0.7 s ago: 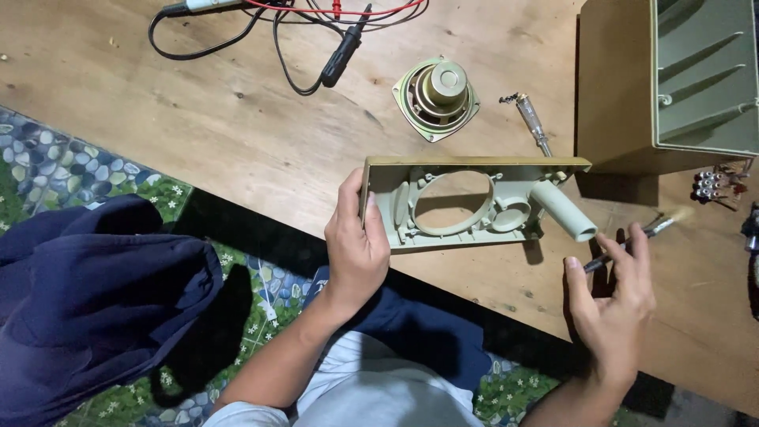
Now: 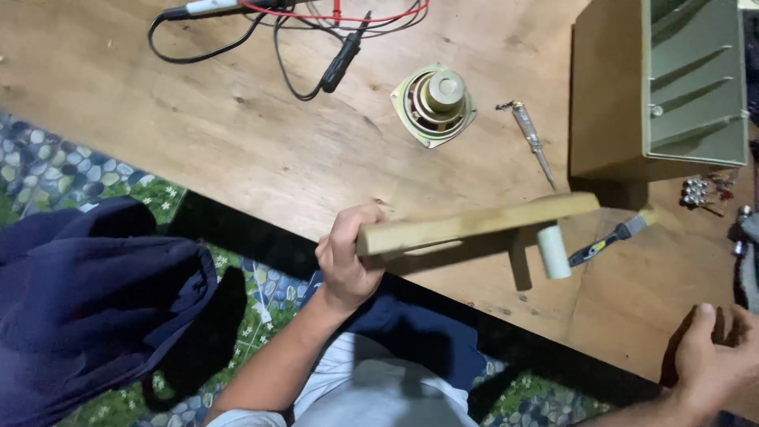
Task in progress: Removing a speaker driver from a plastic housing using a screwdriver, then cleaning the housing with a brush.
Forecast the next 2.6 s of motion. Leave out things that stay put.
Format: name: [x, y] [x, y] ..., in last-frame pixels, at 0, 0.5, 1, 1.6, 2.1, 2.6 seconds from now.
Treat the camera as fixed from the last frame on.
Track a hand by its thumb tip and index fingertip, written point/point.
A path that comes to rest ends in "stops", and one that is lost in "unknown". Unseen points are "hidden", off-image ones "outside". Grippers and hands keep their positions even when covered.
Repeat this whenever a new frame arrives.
beige speaker housing front panel: [477, 225] [460, 235] [464, 226] [467, 223] [485, 223] [510, 240]
grey cloth rag: [750, 259] [750, 259] outside outside outside hidden
left hand: [388, 248]/[368, 213] [378, 236]/[355, 229] [377, 226]/[364, 224] [380, 225]/[365, 224] [406, 238]/[383, 224] [429, 263]/[412, 238]
right hand: [707, 312]/[722, 312] outside outside outside outside unknown

